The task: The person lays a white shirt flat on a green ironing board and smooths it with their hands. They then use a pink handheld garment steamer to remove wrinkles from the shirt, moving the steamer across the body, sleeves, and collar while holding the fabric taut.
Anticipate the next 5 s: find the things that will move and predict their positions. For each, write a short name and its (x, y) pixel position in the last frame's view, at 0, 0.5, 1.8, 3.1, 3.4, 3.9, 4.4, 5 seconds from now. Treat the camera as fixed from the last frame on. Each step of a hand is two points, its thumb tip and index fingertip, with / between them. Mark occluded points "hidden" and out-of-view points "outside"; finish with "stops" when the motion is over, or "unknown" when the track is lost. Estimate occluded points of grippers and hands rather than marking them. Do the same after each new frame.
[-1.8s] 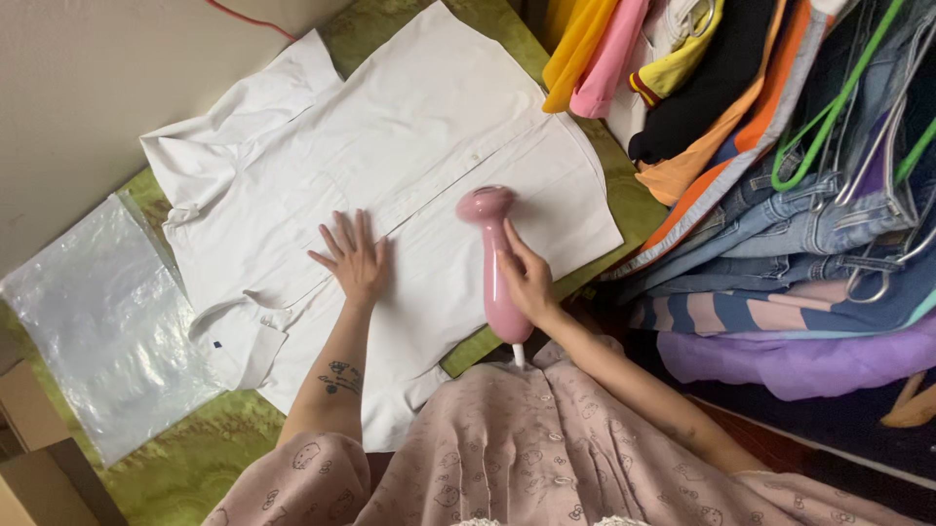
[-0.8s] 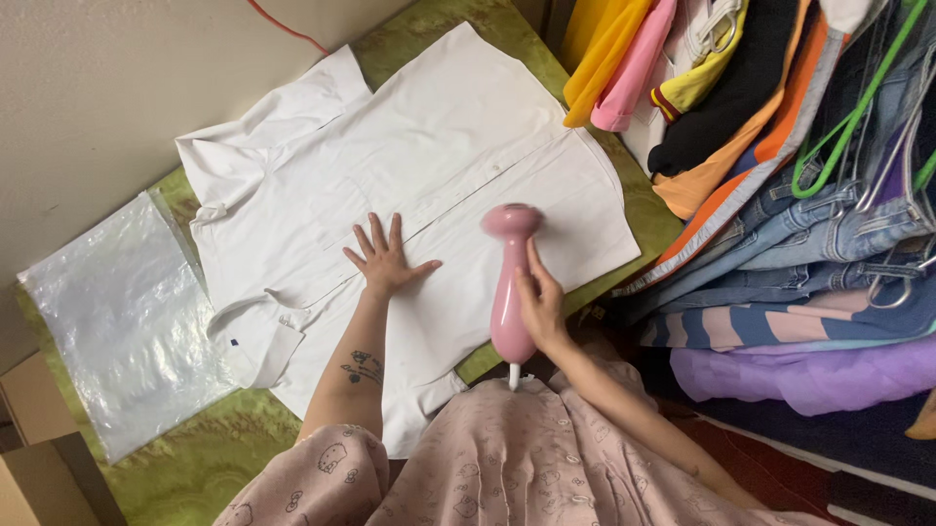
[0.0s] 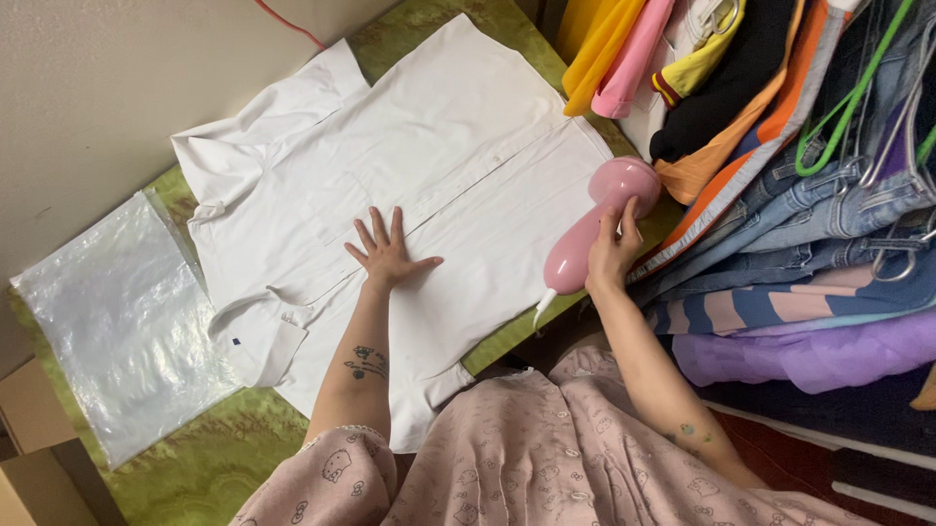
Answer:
pink handheld garment steamer: (597, 225) (512, 286) (512, 297) (569, 230) (579, 206) (443, 334) (396, 337) (361, 352)
left hand: (443, 261)/(397, 208) (443, 260)/(398, 206) (431, 277)/(397, 248) (395, 337)/(353, 327) (362, 361)/(320, 361) (394, 380)/(342, 400) (399, 388)/(344, 406) (402, 389)/(346, 404)
right hand: (612, 209)/(636, 196) (523, 266)/(534, 240) (523, 277)/(532, 252) (580, 212)/(589, 193) (587, 185)/(597, 165) (431, 327)/(410, 304) (389, 336)/(367, 315) (355, 349)/(331, 332)

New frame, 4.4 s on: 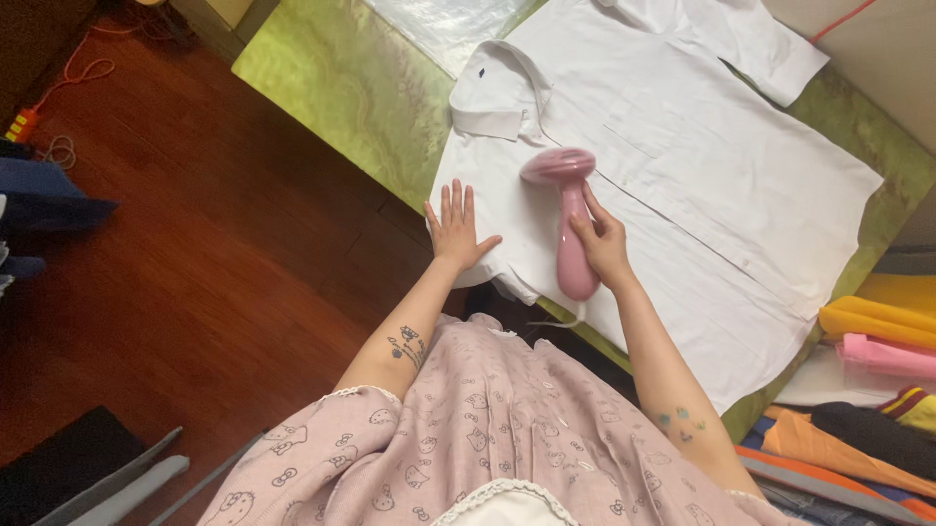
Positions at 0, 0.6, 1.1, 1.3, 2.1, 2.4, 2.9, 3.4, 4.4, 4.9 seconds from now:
pink handheld garment steamer: (572, 222) (543, 193) (547, 258) (508, 215) (526, 241) (492, 212) (522, 263) (497, 219) (473, 168) (525, 252)
left hand: (502, 236)/(468, 188) (501, 238)/(469, 189) (452, 226)/(435, 190) (451, 224)/(434, 190) (459, 226)/(429, 197) (527, 234)/(481, 224) (556, 296)/(511, 276) (533, 228)/(486, 229) (504, 173)/(473, 178) (558, 265)/(523, 256)
right hand: (573, 216)/(584, 188) (546, 185)/(555, 157) (549, 252)/(551, 219) (507, 209)/(511, 178) (524, 232)/(526, 201) (506, 194)/(491, 172) (527, 216)/(526, 185) (528, 212)/(528, 180) (534, 229)/(540, 190) (548, 218)/(545, 186)

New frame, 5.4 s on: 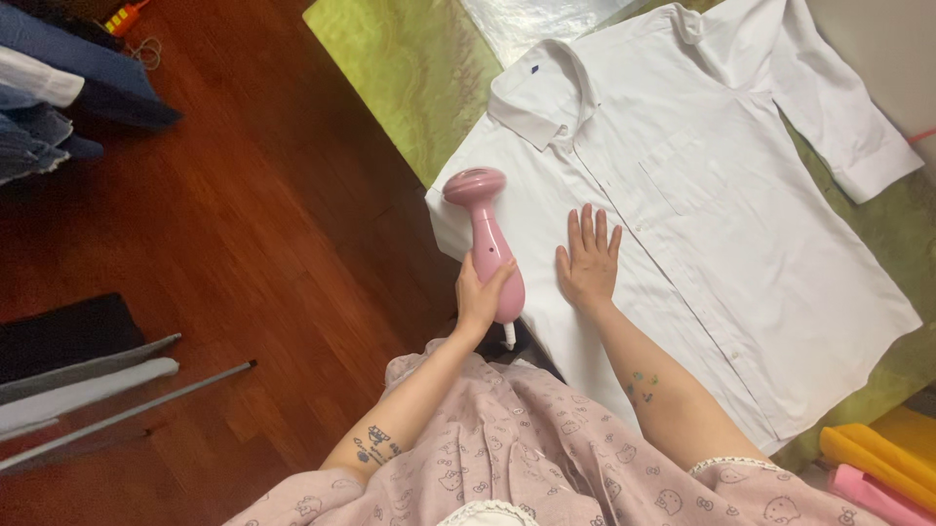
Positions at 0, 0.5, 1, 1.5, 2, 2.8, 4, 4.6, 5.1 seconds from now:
pink handheld garment steamer: (488, 244) (507, 256) (484, 189) (516, 282) (501, 189) (486, 251) (498, 190) (484, 194) (500, 216)
left hand: (514, 262)/(490, 252) (531, 277)/(505, 261) (510, 203)/(484, 198) (541, 303)/(517, 290) (524, 203)/(501, 198) (507, 263)/(478, 243) (516, 207)/(486, 188) (463, 232)/(486, 187) (531, 174)/(568, 173)
right hand: (560, 246)/(572, 212) (561, 245)/(572, 212) (561, 246)/(573, 213) (567, 244)/(572, 212) (570, 246)/(574, 213) (570, 246)/(574, 214) (571, 248)/(578, 213) (485, 173)/(484, 169) (516, 194)/(517, 200)

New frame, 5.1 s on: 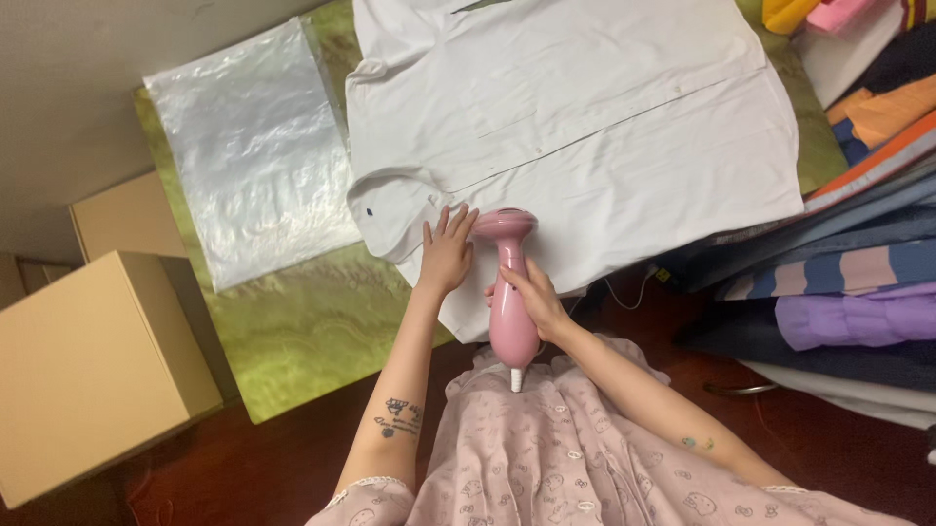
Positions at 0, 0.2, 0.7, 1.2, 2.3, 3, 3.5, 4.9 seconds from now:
pink handheld garment steamer: (510, 286) (528, 262) (703, 220) (677, 231) (687, 220) (786, 176) (685, 210) (744, 188)
left hand: (468, 246)/(475, 212) (477, 245)/(458, 204) (483, 243)/(456, 207) (581, 223)/(559, 184) (614, 205)/(587, 159) (615, 206)/(588, 158) (614, 207)/(590, 161) (612, 187)/(577, 125)
right hand: (496, 267)/(496, 266) (527, 240)/(526, 239) (727, 194)/(720, 197) (707, 205)/(693, 206) (709, 191)/(698, 194) (818, 149)/(808, 159) (708, 178)/(690, 180) (780, 167)/(767, 168)

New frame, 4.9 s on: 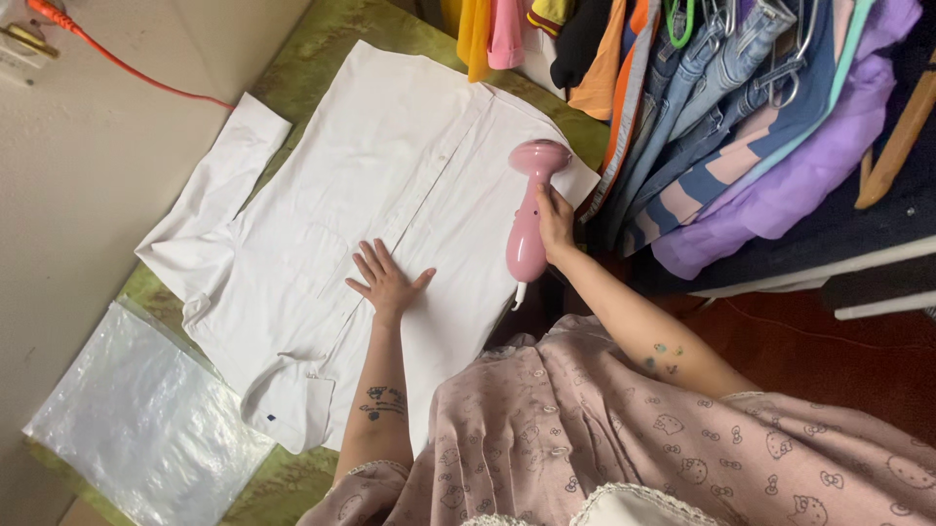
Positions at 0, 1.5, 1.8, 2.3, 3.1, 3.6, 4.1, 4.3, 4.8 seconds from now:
pink handheld garment steamer: (532, 210) (533, 207) (480, 231) (519, 151) (473, 302) (500, 258) (540, 199) (546, 192) (473, 311)
left hand: (435, 271)/(376, 242) (441, 223)/(388, 196) (407, 229)/(367, 215) (397, 336)/(360, 329) (399, 328)/(361, 324) (404, 328)/(368, 324) (405, 330)/(368, 324) (404, 331)/(369, 325) (374, 282)/(334, 269)
right hand: (541, 184)/(540, 182) (520, 176)/(515, 174) (459, 203)/(452, 204) (518, 118)/(521, 122) (470, 269)/(479, 266) (505, 231)/(512, 226) (548, 172)/(552, 167) (555, 162)/(557, 155) (458, 283)/(462, 274)

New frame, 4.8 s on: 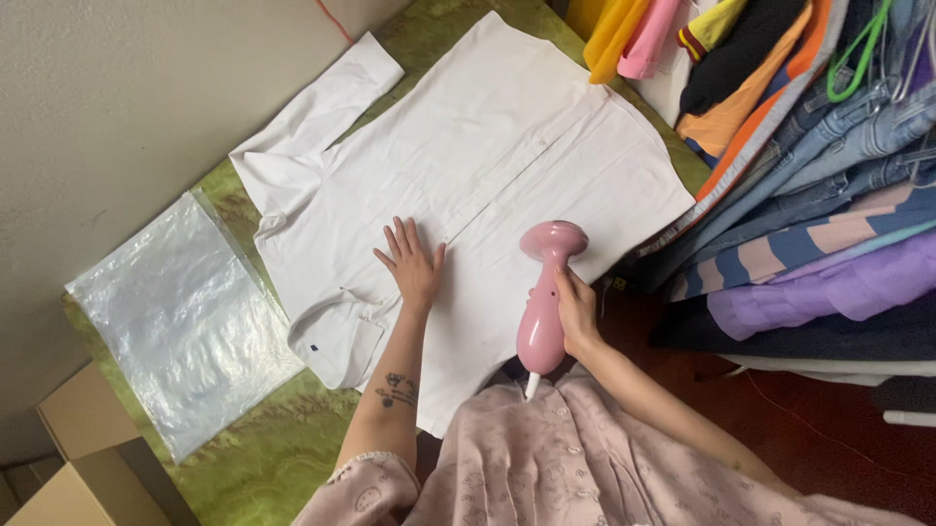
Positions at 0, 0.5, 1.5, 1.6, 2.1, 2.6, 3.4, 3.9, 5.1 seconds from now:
pink handheld garment steamer: (547, 297) (546, 280) (516, 299) (552, 276) (647, 205) (515, 319) (634, 184) (500, 293) (503, 281)
white button-up shirt: (456, 219) (455, 211) (443, 201) stops
left hand: (442, 245)/(409, 221) (417, 184)/(386, 156) (447, 323)/(406, 313) (446, 326)/(406, 316) (446, 325)/(402, 319) (450, 316)/(399, 325) (439, 328)/(388, 342) (416, 305)/(376, 303) (421, 309)/(378, 311)
right hand: (545, 264)/(544, 260) (549, 255)/(551, 246) (509, 273)/(525, 264) (560, 249)/(568, 245) (655, 177)/(661, 180) (515, 292)/(522, 284) (645, 156)/(648, 155) (493, 274)/(484, 265) (497, 260)/(492, 250)

